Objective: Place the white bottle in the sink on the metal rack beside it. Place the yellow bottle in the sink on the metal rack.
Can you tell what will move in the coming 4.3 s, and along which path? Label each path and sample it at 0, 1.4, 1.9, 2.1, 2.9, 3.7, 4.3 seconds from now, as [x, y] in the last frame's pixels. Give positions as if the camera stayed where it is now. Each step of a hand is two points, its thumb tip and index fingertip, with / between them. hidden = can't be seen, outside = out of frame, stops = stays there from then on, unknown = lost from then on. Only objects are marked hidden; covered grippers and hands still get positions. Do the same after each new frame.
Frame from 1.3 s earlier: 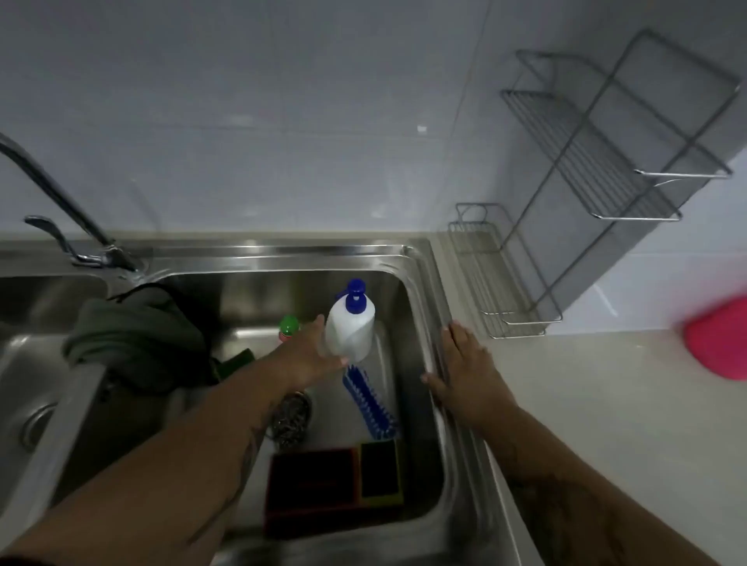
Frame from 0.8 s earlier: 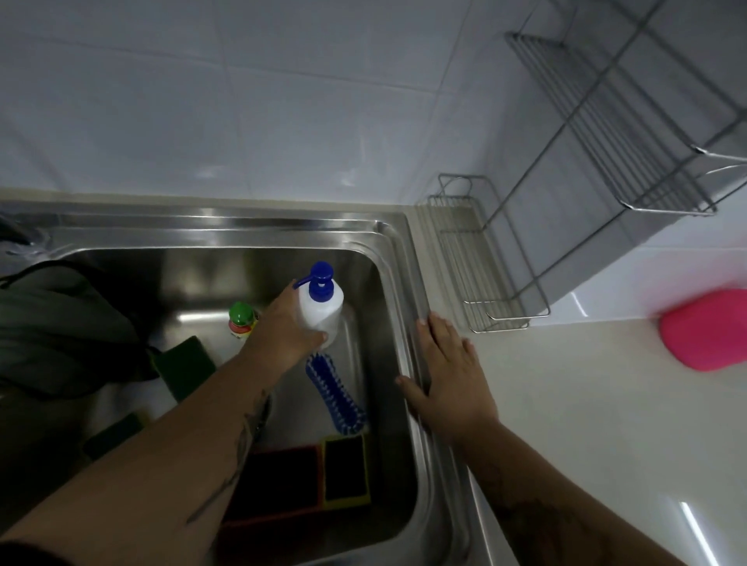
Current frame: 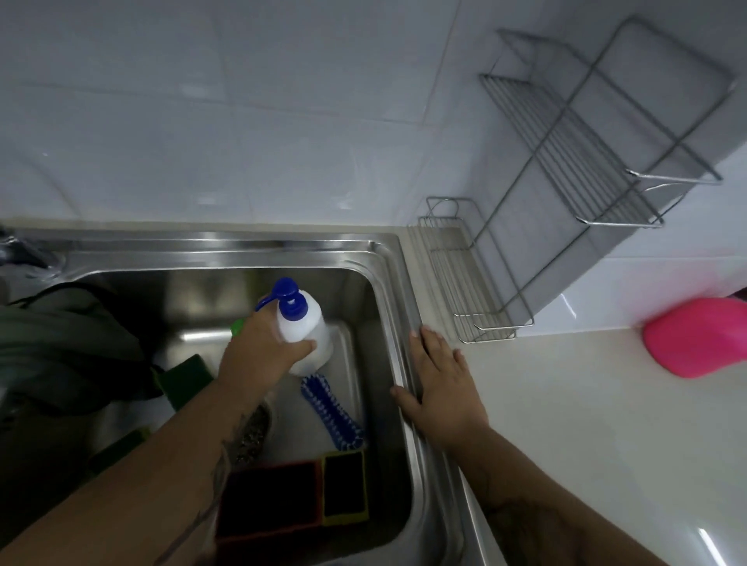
white pump bottle: [302, 331] outside [546, 10] [540, 15] [536, 48] stops
yellow dish soap bottle with green cap: [238, 328] [238, 328] [238, 328] [238, 328] [238, 328] [243, 349] [250, 341]
left hand: [320, 346]/[299, 305] outside outside outside [478, 85]/outside [254, 364]/[243, 315] [254, 329]/[249, 308]
right hand: [395, 385]/[415, 326] [639, 95]/[688, 19] [640, 100]/[692, 24] [641, 102]/[688, 29] [638, 127]/[657, 65] [365, 402]/[372, 343] [370, 399]/[372, 350]

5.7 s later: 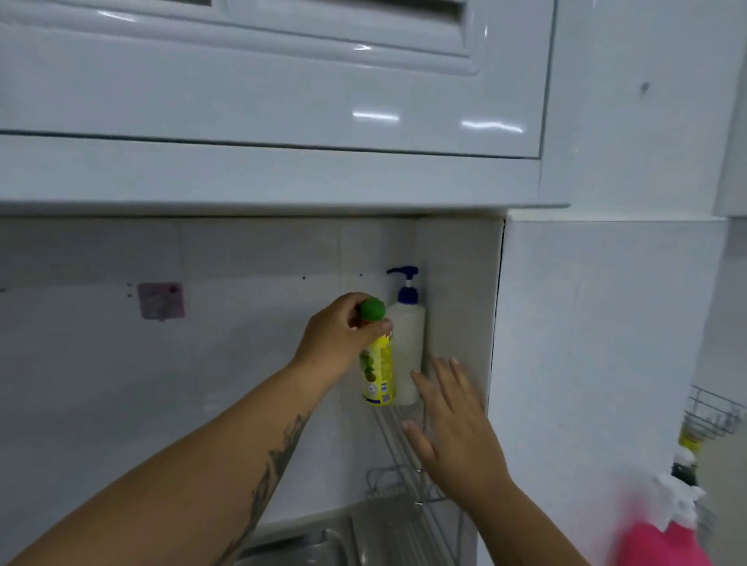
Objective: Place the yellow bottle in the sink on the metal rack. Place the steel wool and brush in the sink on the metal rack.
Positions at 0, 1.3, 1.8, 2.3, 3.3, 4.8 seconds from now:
yellow dish soap bottle with green cap: [376, 356] [390, 373] stops
steel wool scrubber: outside outside outside outside outside [367, 393]
blue scrub brush: outside outside outside outside outside [447, 457]
left hand: [390, 326]/[381, 308] [385, 378]/[360, 348] [218, 559]/[216, 557] outside outside [383, 418]/[372, 379]
right hand: [406, 419]/[414, 376] [408, 425]/[412, 387] outside/[255, 539] outside outside [436, 374]/[436, 366]

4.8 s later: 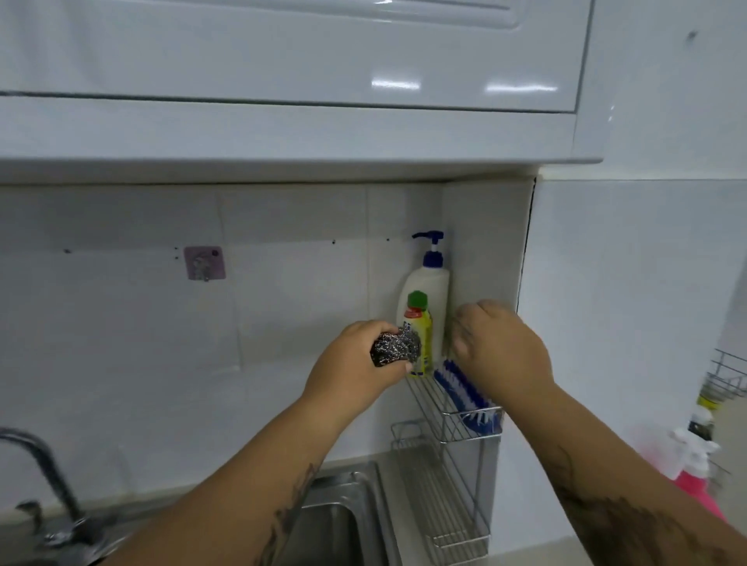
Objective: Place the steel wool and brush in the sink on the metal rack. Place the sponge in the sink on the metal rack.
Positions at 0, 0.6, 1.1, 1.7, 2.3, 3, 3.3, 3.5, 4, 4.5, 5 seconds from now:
steel wool scrubber: [396, 347] [453, 384] [435, 391] [441, 390] stops
green and yellow sponge: outside outside outside outside outside [262, 507] [364, 412] [407, 426] [413, 447] [424, 470] [424, 470]
green and yellow sponge: outside outside outside outside outside outside [305, 505] [353, 472] [354, 487] [425, 444] [426, 451]
left hand: [413, 365]/[402, 331] [475, 391]/[454, 368] [445, 403]/[437, 376] outside/[170, 563] outside outside [307, 524]/[308, 480] [351, 495]/[355, 449] [348, 510]/[359, 462] [425, 457]/[420, 430] [429, 466]/[434, 432]
right hand: [461, 328]/[462, 321] [482, 356]/[515, 311] [473, 362]/[514, 313] [254, 508]/[270, 441] outside [252, 542]/[274, 489] [355, 441]/[374, 401] [392, 447]/[414, 418] [407, 456]/[411, 433] [430, 510]/[445, 481] [423, 523]/[445, 492]

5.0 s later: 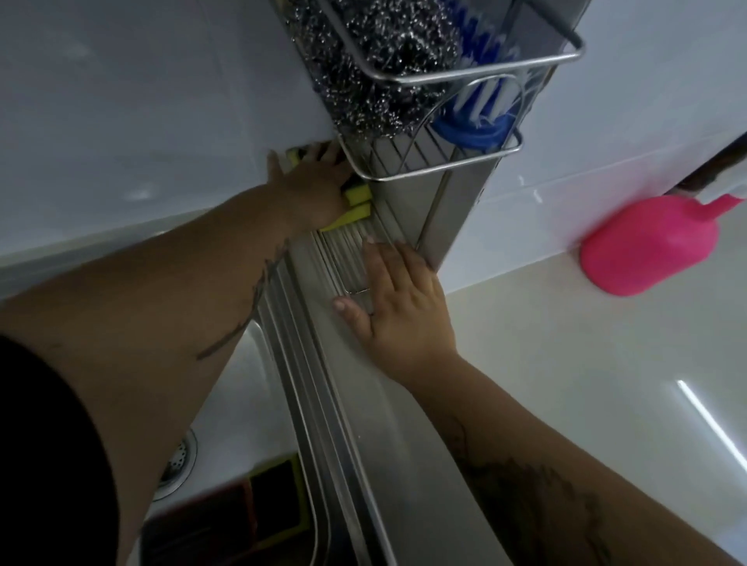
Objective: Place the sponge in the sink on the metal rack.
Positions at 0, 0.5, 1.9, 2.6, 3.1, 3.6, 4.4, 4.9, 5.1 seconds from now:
yellow sponge with dark pad: [278, 499] [278, 499] [220, 312] [334, 163] [335, 161] [325, 161] stops
red scouring pad with black handle: [196, 528] [196, 528] [196, 528] [196, 528] [196, 528] [196, 528] [197, 534] [232, 358] [352, 309]
left hand: [351, 208]/[359, 158] [305, 277]/[287, 212] [231, 350]/[226, 293] [339, 188]/[324, 132] [344, 190]/[325, 116] [220, 348]/[206, 271] [204, 532]/[210, 510] [203, 308]/[235, 309] [324, 255]/[349, 254]
right hand: [340, 294]/[374, 246] [324, 321]/[354, 256] [332, 335]/[342, 271] [331, 281]/[347, 249] [332, 280]/[349, 254] [277, 414]/[283, 358] [287, 444]/[293, 377] [371, 426]/[396, 356] [390, 447]/[405, 375]

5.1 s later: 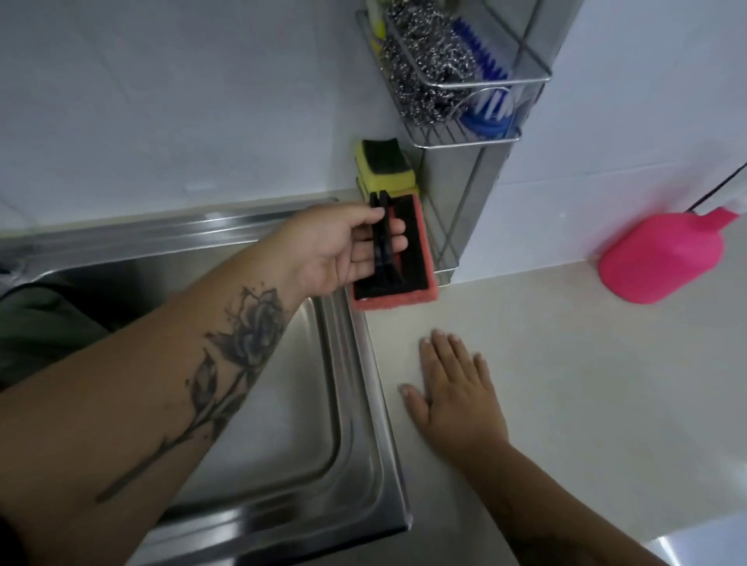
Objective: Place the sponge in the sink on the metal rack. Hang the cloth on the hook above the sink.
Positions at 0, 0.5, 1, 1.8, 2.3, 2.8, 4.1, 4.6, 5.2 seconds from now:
red scouring pad with black handle: [393, 251] [429, 252] [423, 249] [385, 243] [316, 231] stops
dark green cloth: [41, 329] [41, 329] [41, 329] [41, 329] [41, 329] [70, 336] outside [66, 233] [70, 152]
left hand: [378, 215]/[396, 217] [420, 215]/[428, 219] [420, 219]/[401, 211] [411, 281]/[413, 232] [63, 320]/[63, 268] outside outside outside outside
right hand: [409, 382]/[428, 334] [408, 380]/[427, 334] [407, 381]/[427, 334] [397, 376]/[418, 334] [121, 338]/[155, 297] outside/[1, 297] outside outside outside

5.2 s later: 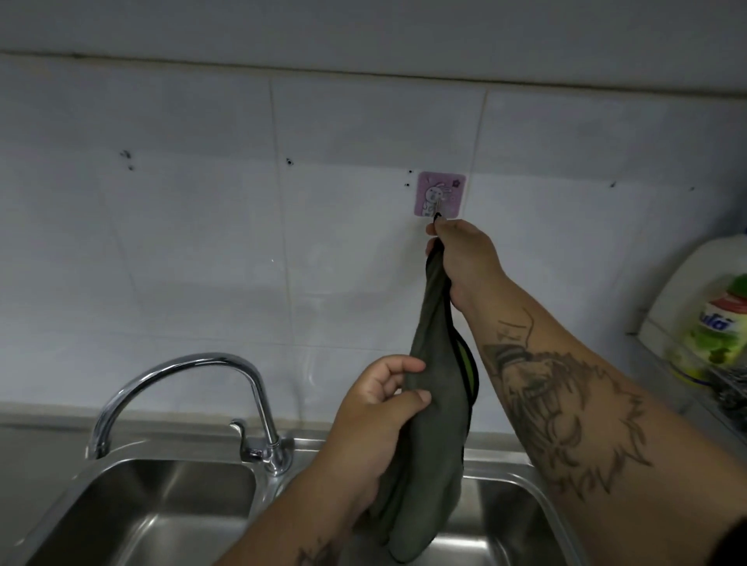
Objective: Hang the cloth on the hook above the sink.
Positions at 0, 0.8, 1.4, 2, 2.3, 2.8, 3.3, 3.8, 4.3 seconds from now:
dark green cloth: [432, 408] [419, 410] [401, 406] [418, 435] [424, 436] [475, 391] [488, 403] [447, 385] [429, 390]
left hand: [428, 395]/[427, 368] [413, 384]/[412, 360] [397, 421]/[403, 398] [382, 449]/[398, 433] [336, 502]/[333, 491] [294, 502]/[295, 516] [413, 399]/[399, 367] [339, 390]/[343, 396] [305, 409]/[311, 409]
right hand: [437, 220]/[426, 233] [433, 224]/[421, 239] [420, 354]/[414, 354] [460, 455]/[456, 460] [492, 473]/[487, 468] [534, 472]/[541, 463] [580, 476]/[575, 458] [607, 478]/[605, 481] [591, 483]/[606, 483]

